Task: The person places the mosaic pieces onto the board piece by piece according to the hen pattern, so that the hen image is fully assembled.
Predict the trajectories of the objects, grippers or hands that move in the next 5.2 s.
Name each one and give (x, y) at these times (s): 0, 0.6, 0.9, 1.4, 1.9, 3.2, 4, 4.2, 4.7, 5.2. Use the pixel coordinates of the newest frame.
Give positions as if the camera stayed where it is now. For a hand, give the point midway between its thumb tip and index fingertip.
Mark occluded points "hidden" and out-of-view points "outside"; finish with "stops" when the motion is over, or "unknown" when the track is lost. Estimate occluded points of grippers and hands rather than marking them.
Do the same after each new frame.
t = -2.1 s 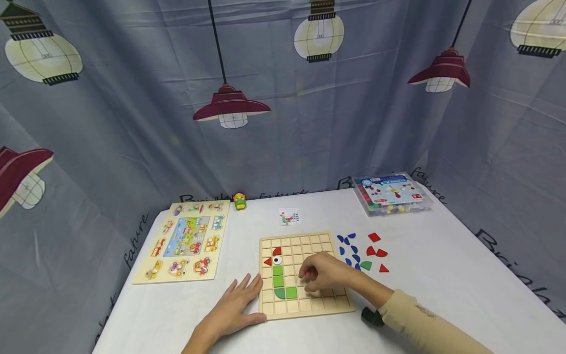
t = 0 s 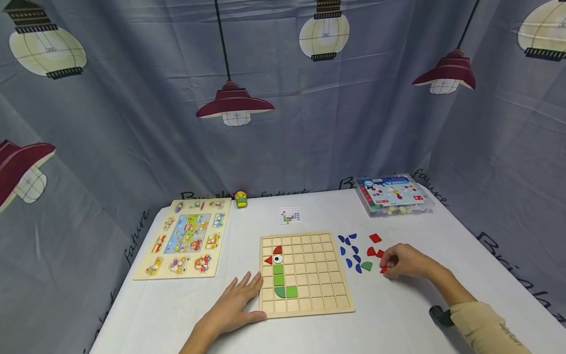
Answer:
red triangle mosaic piece: (384, 269) (374, 272) (359, 275) (321, 290) (297, 304) (292, 307) stops
right hand: (390, 274) (379, 277) (363, 279) (326, 295) (304, 309) (297, 314) (323, 292) (344, 276) (374, 268) (375, 272)

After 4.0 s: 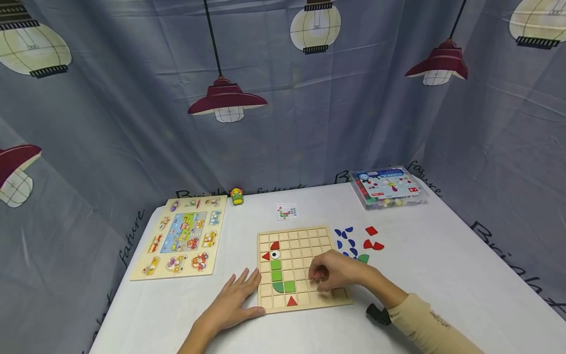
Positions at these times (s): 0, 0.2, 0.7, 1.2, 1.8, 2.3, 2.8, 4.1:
green quarter-circle mosaic piece: (363, 259) (364, 258) (364, 258) (365, 260) (367, 262) (367, 262) (367, 263) (355, 267)
right hand: (321, 286) (341, 270) (370, 260) (371, 265) (372, 265) (372, 266) (372, 268) (362, 269)

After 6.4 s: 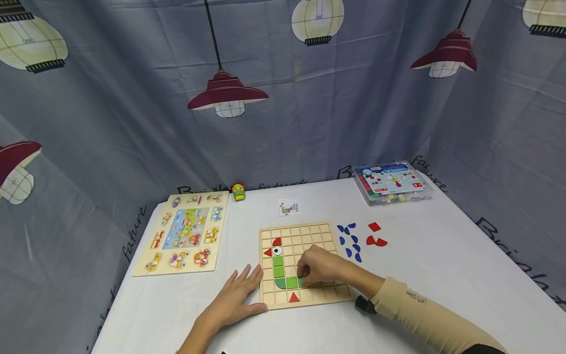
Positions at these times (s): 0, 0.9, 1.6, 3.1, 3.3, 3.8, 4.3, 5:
red quarter-circle mosaic piece: (381, 242) (381, 242) hidden (383, 241) (378, 244) (356, 248) (319, 260) (292, 266)
right hand: (306, 285) (321, 276) (372, 250) (387, 247) (382, 249) (361, 254) (323, 266) (294, 272)

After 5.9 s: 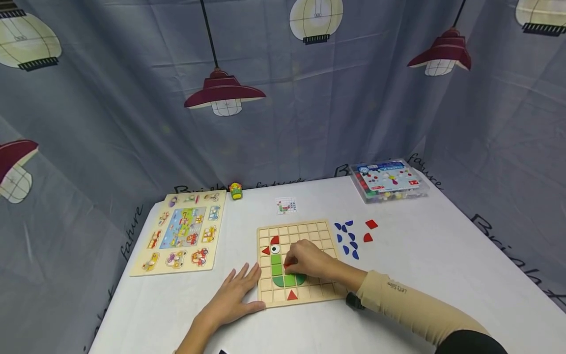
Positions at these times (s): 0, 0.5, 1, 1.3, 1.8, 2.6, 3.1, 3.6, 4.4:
red square mosaic piece: (371, 224) (371, 224) (371, 224) (371, 224) (371, 223) (371, 222) (373, 223) (372, 224) (338, 239)
right hand: (289, 271) (291, 270) (310, 260) (325, 254) (354, 234) (375, 225) (378, 227) (376, 227) (343, 243)

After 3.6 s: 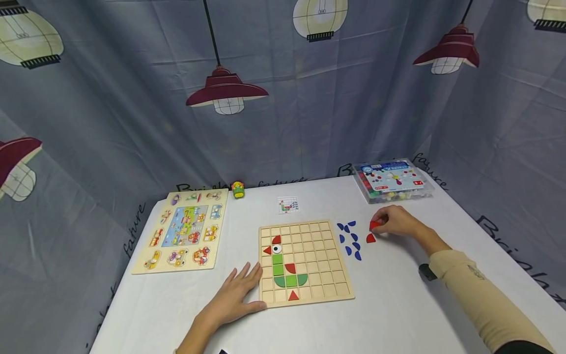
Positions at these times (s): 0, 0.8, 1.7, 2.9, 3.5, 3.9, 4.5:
red square mosaic piece: (375, 225) (340, 239) (300, 267) stops
right hand: (379, 228) (345, 244) (303, 270) (301, 272) (303, 267) (321, 253) (373, 242)

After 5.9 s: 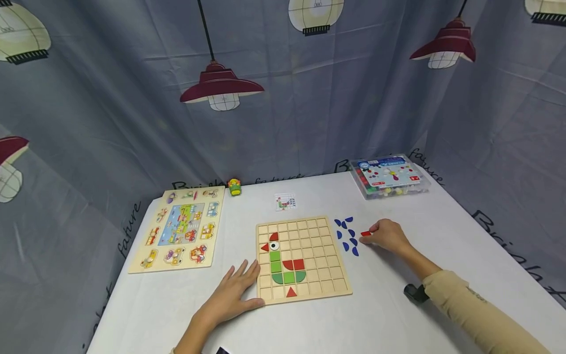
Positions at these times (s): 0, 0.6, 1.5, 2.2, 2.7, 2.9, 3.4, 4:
red quarter-circle mosaic piece: (366, 233) (365, 234) (359, 236) (359, 236) (356, 240) (350, 244) (324, 257) (311, 261)
right hand: (374, 239) (372, 240) (364, 239) (364, 239) (360, 243) (354, 247) (330, 261) (316, 266)

